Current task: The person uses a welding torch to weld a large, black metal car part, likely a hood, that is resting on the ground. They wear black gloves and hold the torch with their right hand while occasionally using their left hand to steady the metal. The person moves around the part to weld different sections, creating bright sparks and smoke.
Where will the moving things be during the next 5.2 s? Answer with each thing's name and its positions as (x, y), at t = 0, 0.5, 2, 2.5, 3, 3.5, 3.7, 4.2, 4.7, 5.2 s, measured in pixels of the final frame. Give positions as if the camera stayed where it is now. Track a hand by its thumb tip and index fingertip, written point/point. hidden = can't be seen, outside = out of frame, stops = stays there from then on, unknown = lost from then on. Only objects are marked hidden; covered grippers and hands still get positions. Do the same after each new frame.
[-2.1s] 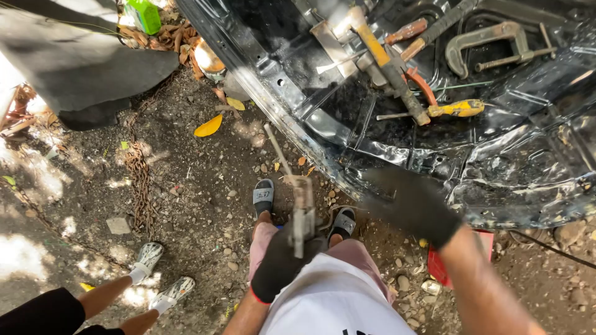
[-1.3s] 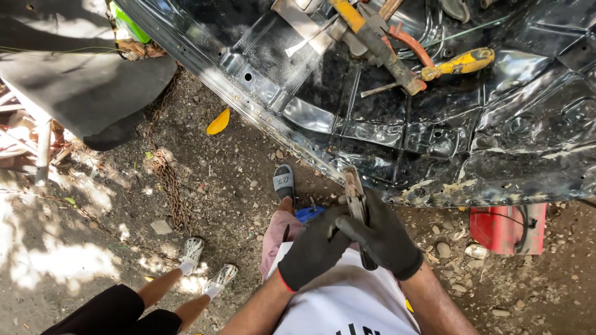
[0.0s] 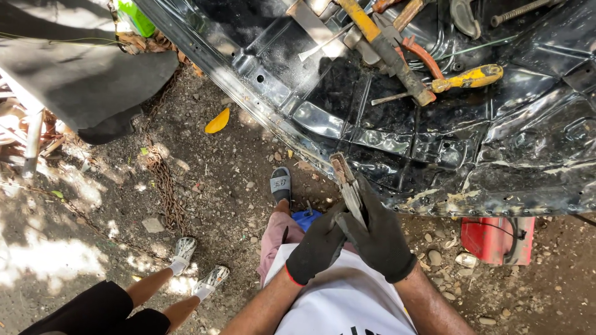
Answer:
welding electrode holder with rod: (349, 190) (346, 189) (345, 187) (349, 188) (345, 189) (356, 199) (337, 195) (359, 183) stops
left hand: (348, 222)/(355, 200) (344, 220)/(352, 201) (342, 219)/(352, 206) (347, 220)/(356, 220) (350, 223)/(356, 209) (332, 228)/(336, 203) (328, 227)/(335, 201) (346, 224)/(352, 200) (347, 219)/(357, 199) (347, 218)/(355, 197)
right hand: (344, 217)/(360, 174) (342, 215)/(356, 172) (340, 215)/(356, 171) (343, 212)/(354, 173) (340, 213)/(353, 172) (366, 192)/(343, 197) (330, 219)/(338, 180) (356, 209)/(363, 174) (351, 206)/(361, 168) (351, 206)/(360, 167)

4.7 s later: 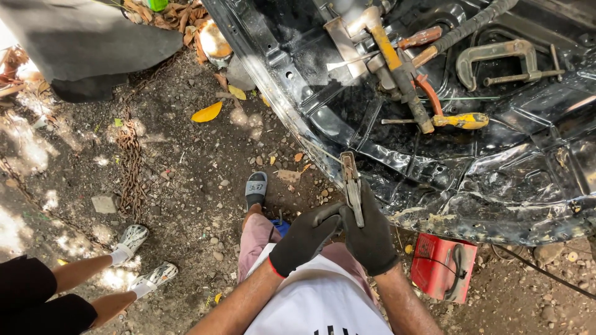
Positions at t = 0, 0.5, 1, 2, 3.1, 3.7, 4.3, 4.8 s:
welding electrode holder with rod: (352, 189) (353, 189) (350, 189) (340, 191) (348, 185) (333, 189) stops
left hand: (339, 221)/(348, 206) (338, 220)/(347, 203) (337, 220)/(346, 201) (334, 220)/(348, 209) (292, 234)/(293, 222) stops
right hand: (345, 209)/(360, 176) (346, 209)/(360, 176) (346, 208)/(357, 176) (341, 208)/(355, 173) (347, 203)/(343, 186) (331, 208)/(331, 186) (330, 205)/(333, 183) (333, 208)/(338, 184)

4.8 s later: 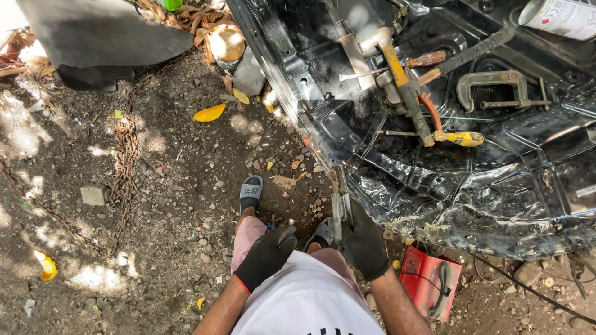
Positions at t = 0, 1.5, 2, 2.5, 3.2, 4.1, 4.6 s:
welding electrode holder with rod: (341, 202) (338, 203) (334, 199) (329, 193) stops
left hand: (292, 242)/(294, 229) (292, 240)/(294, 228) (306, 237)/(307, 225) (313, 226)/(320, 214) (318, 224)/(322, 209) (314, 221)/(325, 210) (307, 226)/(320, 217)
right hand: (338, 217)/(343, 194) (339, 220)/(341, 197) (333, 216)/(328, 199) (325, 212)/(324, 193) (323, 212)/(321, 194) (328, 210)/(318, 193) (325, 216)/(323, 198)

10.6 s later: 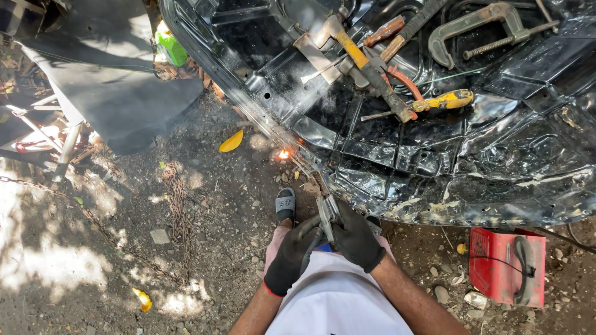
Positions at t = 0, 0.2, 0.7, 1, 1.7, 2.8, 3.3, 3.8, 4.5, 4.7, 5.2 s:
welding electrode holder with rod: (326, 205) (326, 204) (325, 205) (327, 204) (325, 204) (328, 203) (325, 204) (327, 205) (356, 207) (384, 208) (339, 220)
left hand: (317, 231)/(323, 217) (313, 233)/(321, 226) (317, 233)/(323, 226) (312, 235)/(320, 227) (313, 237)/(321, 228) (314, 237)/(322, 230) (319, 233)/(324, 222) (321, 234)/(329, 222) (326, 235)/(333, 226) (330, 242)/(339, 235) (328, 240)/(335, 231)
right hand: (330, 225)/(324, 205) (330, 225)/(324, 204) (328, 223)/(322, 207) (331, 223)/(327, 200) (329, 223)/(324, 201) (333, 224)/(329, 198) (330, 225)/(327, 198) (327, 224)/(325, 198) (355, 225)/(349, 208) (378, 229)/(374, 210) (340, 244)/(336, 224)

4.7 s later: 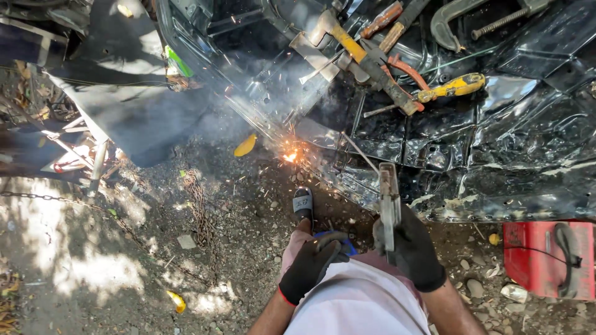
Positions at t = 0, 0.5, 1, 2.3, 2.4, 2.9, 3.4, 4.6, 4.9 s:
welding electrode holder with rod: (389, 207) (345, 221) (334, 214) (336, 210) (343, 214) (568, 282) (495, 288) (402, 252) (400, 251)
left hand: (336, 244)/(345, 237) (334, 242)/(341, 233) (327, 243)/(335, 231) (327, 242)/(334, 228) (329, 241)/(336, 228) (381, 256)/(386, 263) (383, 249)/(393, 249) (392, 262)/(403, 264) (392, 262)/(402, 266)
right hand: (384, 228)/(380, 209) (347, 246)/(342, 225) (336, 235)/(332, 216) (341, 232)/(337, 210) (348, 235)/(345, 214) (533, 297)/(522, 262) (470, 305)/(470, 274) (400, 275)/(392, 253) (399, 273)/(392, 259)

